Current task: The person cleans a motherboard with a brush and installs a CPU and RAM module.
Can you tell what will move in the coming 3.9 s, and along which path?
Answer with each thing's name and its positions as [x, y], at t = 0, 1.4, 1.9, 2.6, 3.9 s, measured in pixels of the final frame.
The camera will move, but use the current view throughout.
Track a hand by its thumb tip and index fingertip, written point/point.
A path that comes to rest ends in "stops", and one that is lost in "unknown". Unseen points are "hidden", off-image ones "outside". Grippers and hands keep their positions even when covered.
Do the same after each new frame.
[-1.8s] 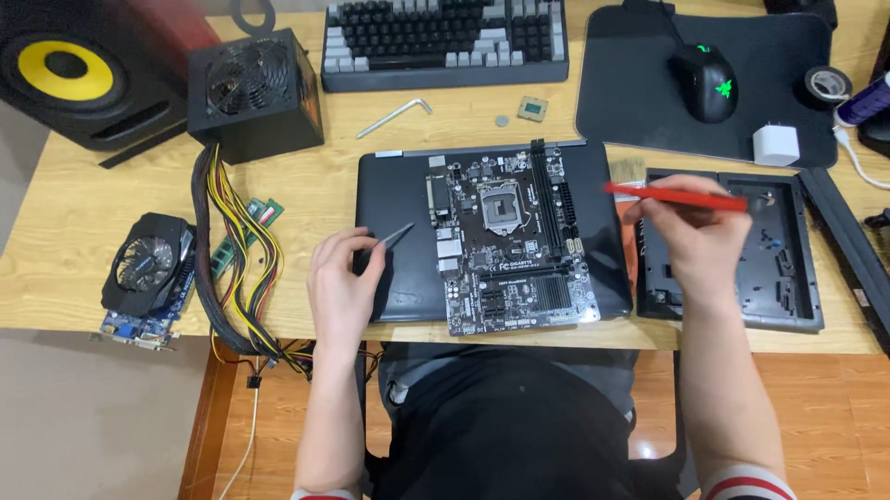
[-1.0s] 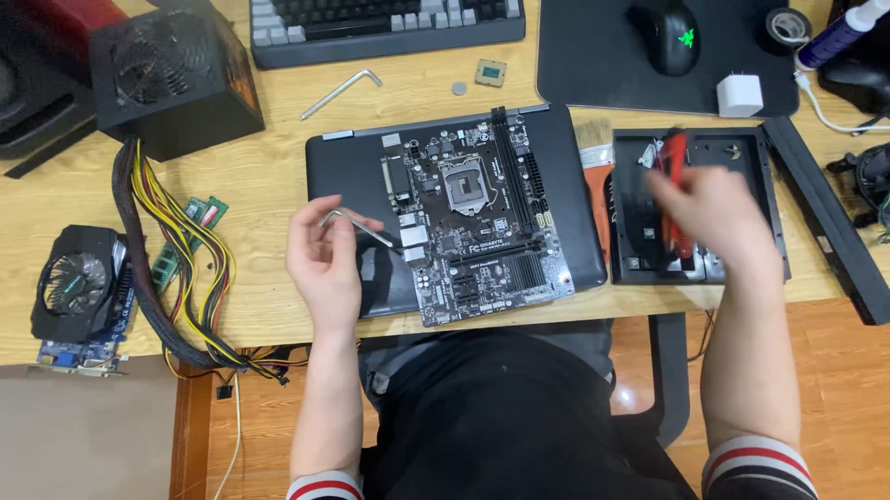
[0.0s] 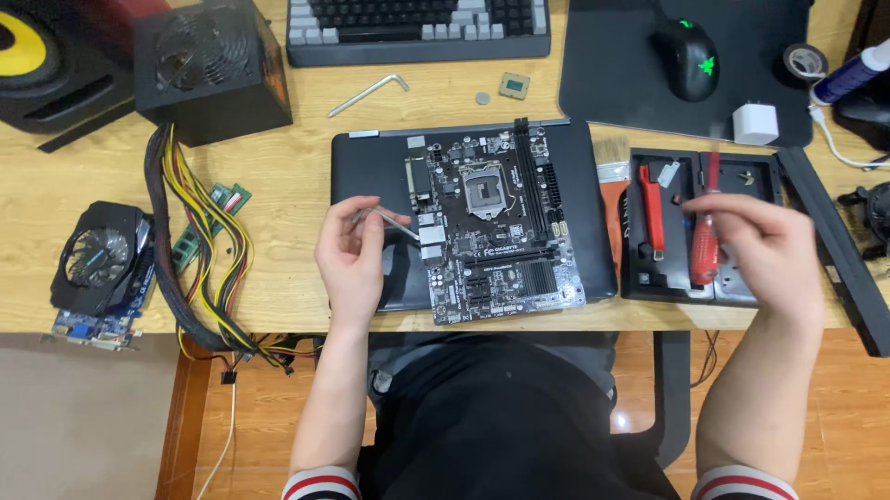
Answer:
red-handled screwdriver: [706, 229] [566, 230] [566, 236] [565, 233] [552, 242]
small silver hex key: [389, 221] [423, 237] [441, 243] stops
left hand: [376, 216]/[376, 202] [427, 241]/[429, 226] [457, 249]/[457, 238] stops
right hand: [711, 226]/[692, 211] [523, 236]/[519, 229] [523, 237]/[515, 239] [525, 234]/[520, 233] [515, 243]/[510, 242]

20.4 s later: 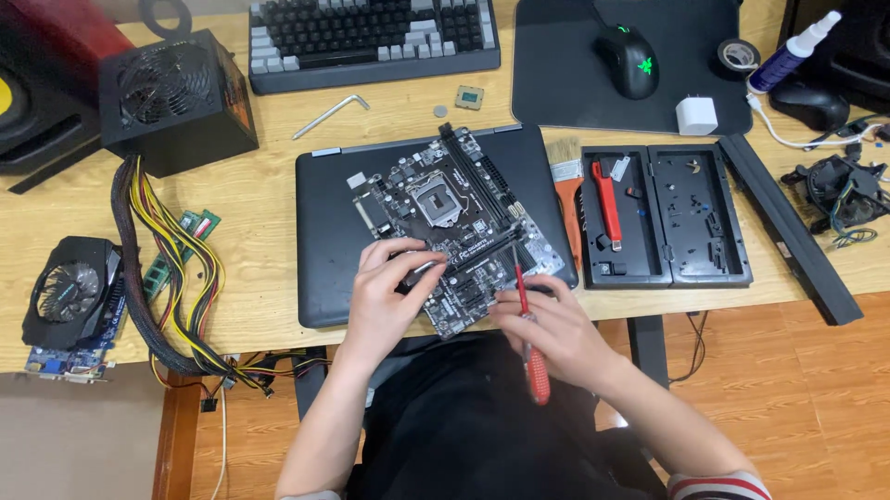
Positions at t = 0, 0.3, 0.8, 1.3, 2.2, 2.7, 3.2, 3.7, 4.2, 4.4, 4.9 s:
red-handled screwdriver: [530, 340] [555, 306] [580, 289] [587, 315] [537, 320] [532, 317] [537, 319] [529, 316] [595, 321] [564, 358] [644, 277]
small silver hex key: [421, 271] [427, 279] [425, 269] [443, 274] [448, 282] [450, 284] [450, 284] [452, 283] [458, 305] [534, 337] [586, 259]
left hand: [439, 272]/[438, 257] [445, 278]/[443, 262] [442, 268]/[441, 259] [456, 273]/[453, 264] [461, 280]/[458, 270] [462, 283]/[459, 272] [462, 282]/[459, 272] [462, 282]/[459, 271] [465, 303]/[461, 289] [505, 336]/[512, 308] [489, 305]/[487, 282]
right hand: [508, 334]/[501, 319] [529, 296]/[523, 284] [556, 278]/[546, 272] [550, 294]/[538, 277] [498, 298]/[503, 294] [492, 291]/[500, 293] [493, 293]/[498, 297] [489, 298]/[493, 296] [557, 280]/[557, 274] [520, 339]/[531, 310] [609, 241]/[615, 240]

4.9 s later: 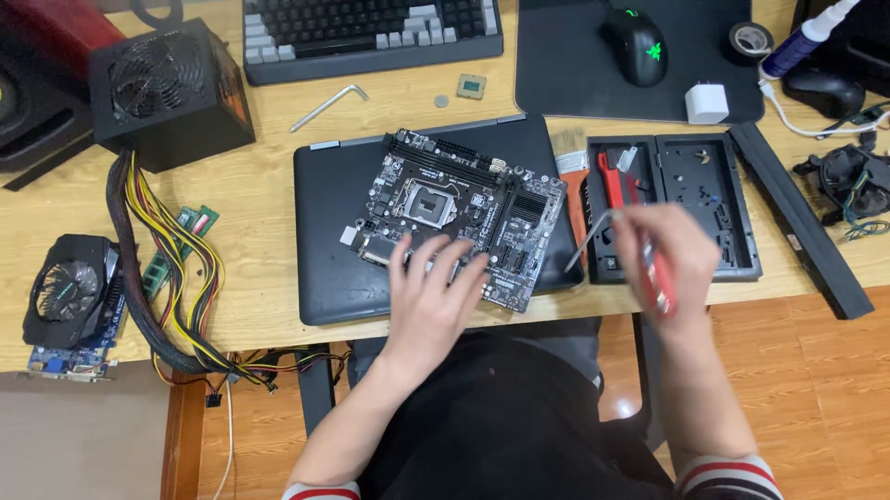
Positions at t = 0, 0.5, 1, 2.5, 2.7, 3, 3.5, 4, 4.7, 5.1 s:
red-handled screwdriver: [649, 257] [649, 208] hidden [618, 228] [618, 228] [618, 228] hidden hidden hidden hidden
small silver hex key: [590, 237] [615, 203] hidden [588, 213] [588, 213] [588, 213] hidden hidden hidden hidden
orange-handled paintbrush: [573, 182] [573, 182] [572, 182] [477, 217] [503, 203] [613, 145] [557, 198] stops
left hand: [489, 285]/[486, 261] [440, 278]/[420, 243] [417, 268]/[404, 239] [423, 271]/[409, 242] [422, 271]/[406, 243] [417, 267]/[403, 238] stops
right hand: [614, 219]/[620, 218] [643, 196]/[637, 179] [599, 206]/[583, 179] [449, 213]/[457, 240] [473, 199]/[473, 221] [598, 143]/[600, 114] [548, 208]/[528, 183] [483, 168]/[484, 160] [511, 101]/[498, 97] [484, 108]/[483, 78]

